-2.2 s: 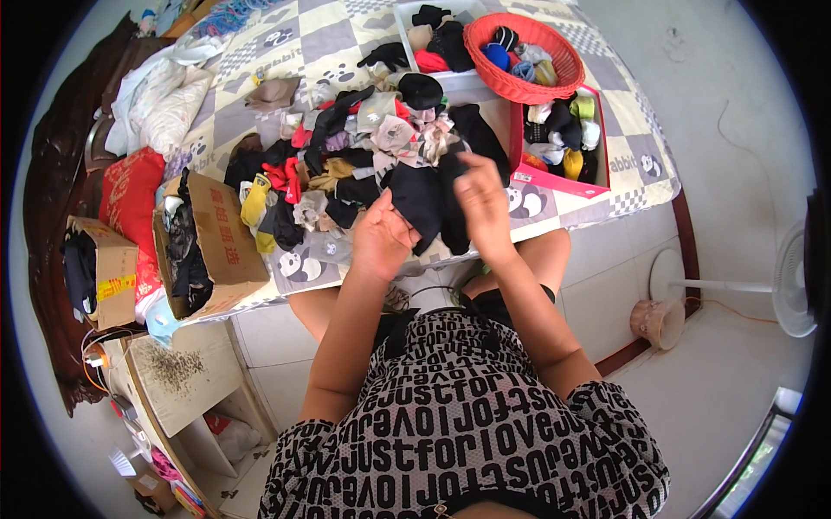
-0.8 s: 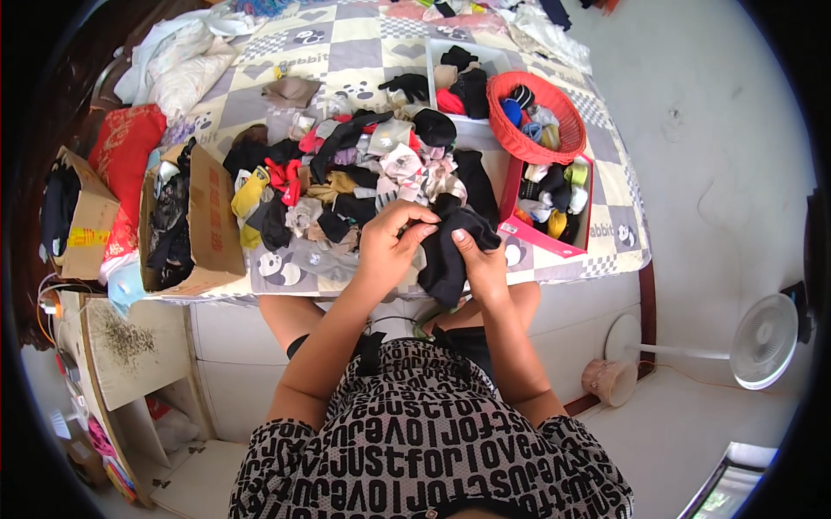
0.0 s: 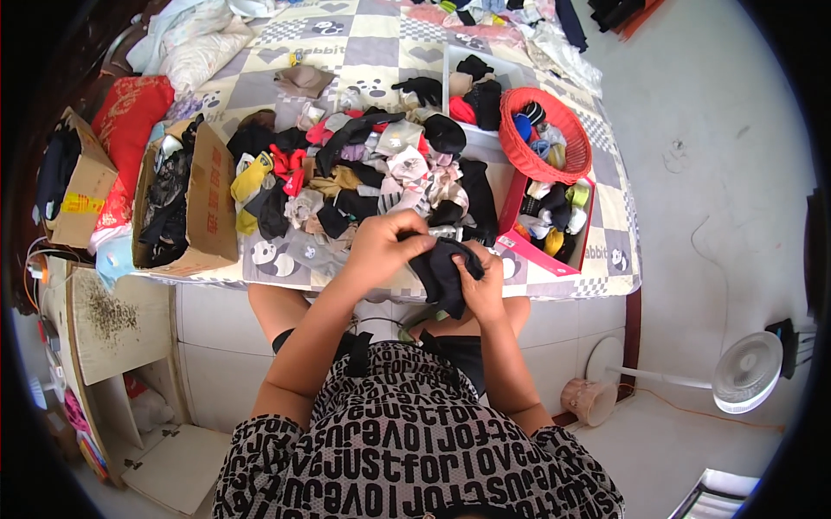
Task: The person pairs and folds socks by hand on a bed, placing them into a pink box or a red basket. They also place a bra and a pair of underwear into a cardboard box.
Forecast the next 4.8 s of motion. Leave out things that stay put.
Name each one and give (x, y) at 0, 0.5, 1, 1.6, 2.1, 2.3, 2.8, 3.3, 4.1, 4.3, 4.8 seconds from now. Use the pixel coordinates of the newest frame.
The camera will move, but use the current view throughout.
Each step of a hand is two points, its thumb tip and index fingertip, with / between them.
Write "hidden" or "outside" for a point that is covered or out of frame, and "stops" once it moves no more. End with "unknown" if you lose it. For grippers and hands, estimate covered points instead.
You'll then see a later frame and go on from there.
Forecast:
pair of black socks: (445, 270) (445, 258) (431, 267) (454, 231) (420, 213) (392, 225) (385, 225) (393, 222) (400, 234) (394, 234) (402, 240)
left hand: (426, 240)/(420, 234) (424, 231)/(437, 251) (404, 215)/(388, 227) (411, 249)/(415, 212) (414, 275)/(419, 269) (390, 264)/(393, 263) (382, 273)/(392, 272) (390, 258)/(402, 259) (398, 255)/(408, 258) stops
right hand: (451, 253)/(455, 253) (454, 247)/(458, 246) (451, 262)/(455, 253) (465, 222)/(467, 207) (433, 160)/(443, 145) (412, 212)/(424, 189) (413, 282)/(397, 267) (402, 264)/(408, 248) (410, 267)/(414, 259) (404, 273)/(407, 258) (411, 269)/(417, 259)

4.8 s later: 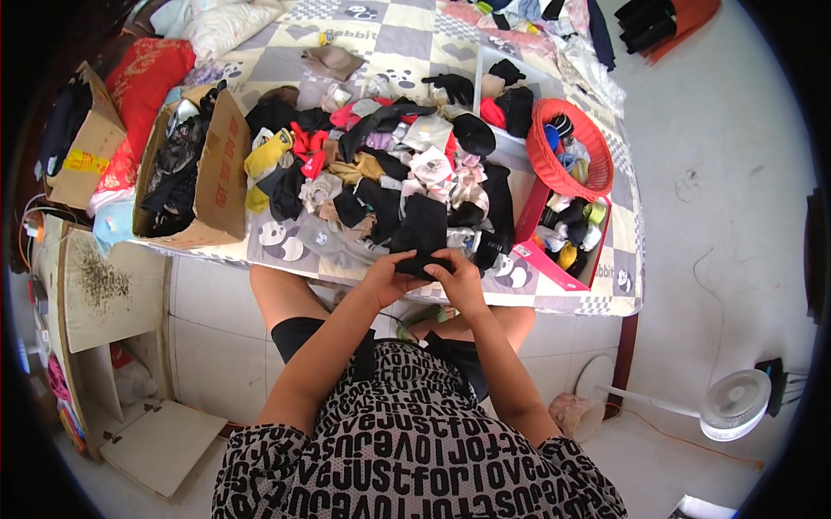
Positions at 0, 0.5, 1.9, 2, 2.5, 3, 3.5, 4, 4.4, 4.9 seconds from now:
pair of black socks: (421, 237) (418, 245) (439, 267) (437, 264) (418, 243) (434, 248) (425, 241) (418, 242) (421, 244) (432, 284)
left hand: (413, 250)/(423, 253) (415, 252)/(425, 250) (428, 282)/(438, 254) (423, 277)/(433, 249) (421, 238)/(407, 216) (428, 257)/(428, 232) (430, 247)/(433, 221) (424, 237)/(430, 230) (417, 258)/(426, 237) (438, 292)/(447, 288)
right hand: (427, 268)/(435, 259) (435, 280)/(434, 261) (470, 239)/(450, 232) (468, 252)/(448, 243) (428, 264)/(437, 249) (457, 247)/(456, 242) (437, 253)/(440, 242) (450, 250)/(448, 247) (453, 248)/(451, 247) (462, 248)/(457, 256)

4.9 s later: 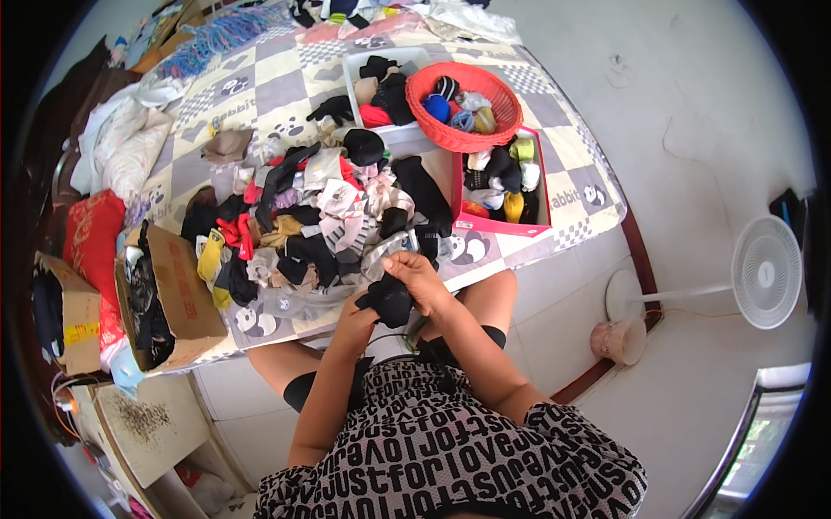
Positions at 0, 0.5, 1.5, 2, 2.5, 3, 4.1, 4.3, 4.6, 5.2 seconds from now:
pair of black socks: (388, 300) (376, 302) (387, 284) (504, 164) (504, 164) (504, 164) hidden hidden hidden hidden
pale pink sock with grey stripes: (335, 214) (335, 214) (335, 214) (335, 214) (335, 214) (334, 218) (313, 311) (295, 317) (314, 321) (326, 279)
pale pink sock with grey stripes: (358, 234) (358, 234) (358, 234) (358, 234) (358, 234) (358, 234) (358, 234) (358, 234) (336, 221) (340, 278)
left hand: (386, 308)/(393, 300) (379, 313)/(379, 289) (388, 303)/(387, 291) (360, 300)/(364, 291) (355, 254)/(352, 235) (336, 249)/(329, 241) (280, 305)/(293, 292) (271, 313)/(281, 299) (287, 315)/(299, 302) (326, 281)/(336, 268)
right hand: (386, 260)/(387, 269) (376, 262)/(378, 275) (386, 301)/(396, 273) (490, 220)/(477, 214) (418, 284)/(416, 278) (397, 280)/(392, 276) (379, 304)/(381, 301) (365, 277)/(356, 265) (348, 243)/(344, 228) (349, 272)/(341, 255)

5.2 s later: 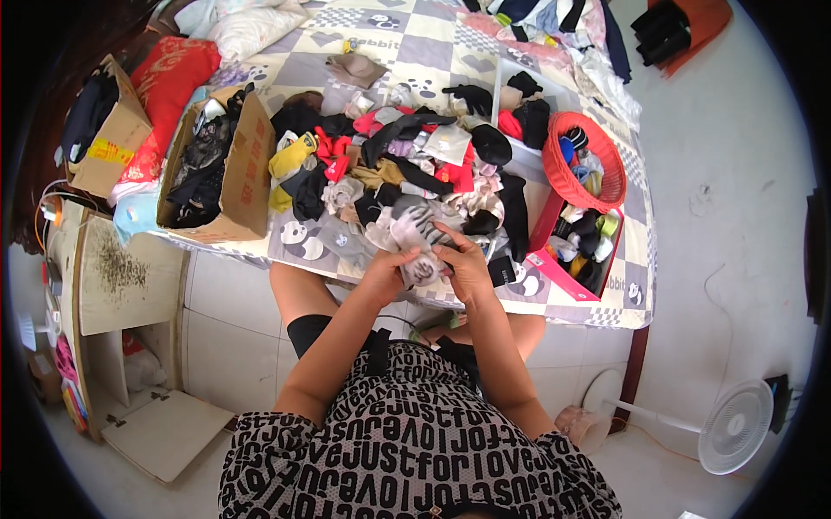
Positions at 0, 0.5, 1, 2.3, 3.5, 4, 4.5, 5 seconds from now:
pale pink sock with grey stripes: (410, 240) (387, 237) (404, 234) (437, 240) (428, 239) (436, 253) (426, 250) (420, 265)
pale pink sock with grey stripes: (423, 247) (401, 272) (408, 260) (442, 252) (448, 239) (444, 260) (431, 258) (423, 270)
left hand: (411, 242)/(421, 236) (366, 215)/(384, 213) (377, 215)/(397, 211) (410, 229)/(430, 231) (436, 256)/(438, 243) (411, 235)/(431, 238) (418, 242)/(431, 236) (420, 262)/(433, 260)
right hand: (438, 246)/(436, 227) (428, 290)/(426, 281) (430, 278)/(433, 265) (493, 250)/(488, 252) (465, 251)/(477, 236) (459, 266)/(469, 257) (439, 275)/(459, 236) (432, 282)/(434, 272)

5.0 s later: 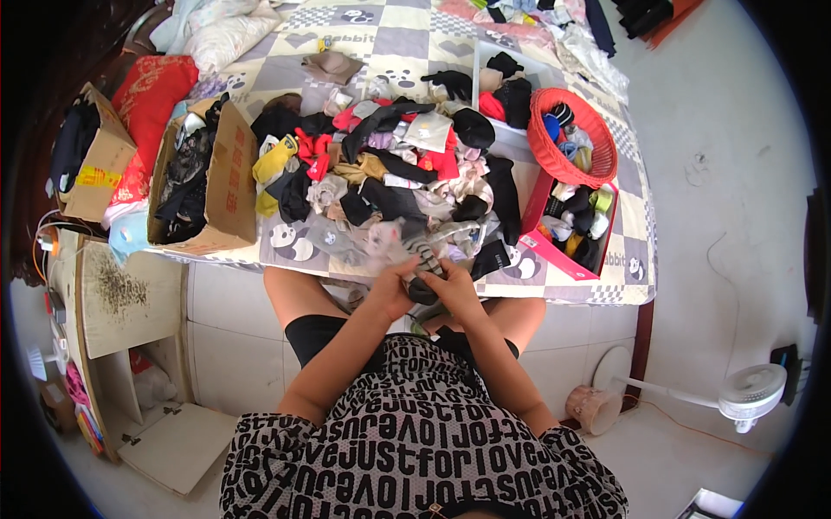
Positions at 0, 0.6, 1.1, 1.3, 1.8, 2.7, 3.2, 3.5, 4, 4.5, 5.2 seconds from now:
pale pink sock with grey stripes: (408, 257) (404, 249) (413, 249) (413, 255) (413, 251) (427, 256) (428, 259) (425, 268) (422, 264) (439, 258) (433, 262)
pale pink sock with grey stripes: (413, 261) (408, 254) (416, 253) (417, 258) (417, 254) (431, 257) (431, 261) (426, 269) (425, 265) (441, 260) (435, 264)
left hand: (407, 253)/(421, 250) (404, 266)/(417, 251) (413, 266)/(423, 255) (411, 272)/(423, 257) (416, 269)/(423, 256) (425, 276)/(431, 255) (428, 284)/(432, 257) (427, 286)/(435, 268) (422, 269)/(422, 243) (418, 267)/(420, 245) (425, 258)/(433, 248)
right hand: (421, 273)/(423, 262) (427, 285)/(422, 272) (433, 274)/(441, 261) (441, 285)/(436, 272) (435, 273)/(442, 268) (439, 272)/(452, 276) (449, 270)/(452, 256) (440, 276)/(442, 272) (441, 277)/(438, 266) (440, 266)/(446, 251) (449, 267)/(437, 252)

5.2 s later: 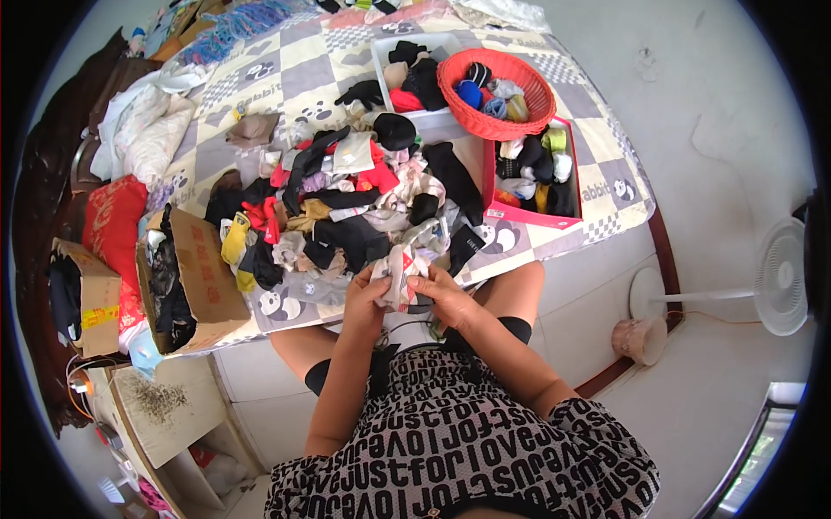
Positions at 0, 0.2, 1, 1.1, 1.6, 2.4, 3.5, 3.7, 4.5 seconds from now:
pale pink sock with grey stripes: (400, 278) (407, 273) (403, 278) (407, 282) (505, 208) (524, 194) (524, 194) (524, 194) hidden
pale pink sock with grey stripes: (403, 279) (409, 275) (405, 280) (408, 282) (506, 208) (526, 195) (526, 195) (526, 195) hidden
long black sock: (453, 178) (453, 178) (453, 178) (453, 178) (453, 178) (435, 183) (467, 187) (459, 180) (531, 185)
dark smartphone: hidden hidden hidden hidden hidden (438, 161) (470, 150) (465, 150) (566, 167)
left hand: (388, 279)/(394, 264) (393, 274)/(396, 262) (406, 291)/(404, 276) (407, 288)/(406, 275) (408, 289)/(408, 278) (347, 271)/(334, 268) (349, 265)/(337, 262) (346, 264)/(333, 261) (340, 263)/(331, 261)
right hand: (412, 278)/(402, 265) (408, 277)/(411, 260) (411, 296)/(417, 282) (410, 295)/(414, 281) (505, 221)/(511, 224) (431, 198)/(430, 196) (464, 163)/(460, 162) (479, 148)/(459, 151) (580, 170)/(566, 162)

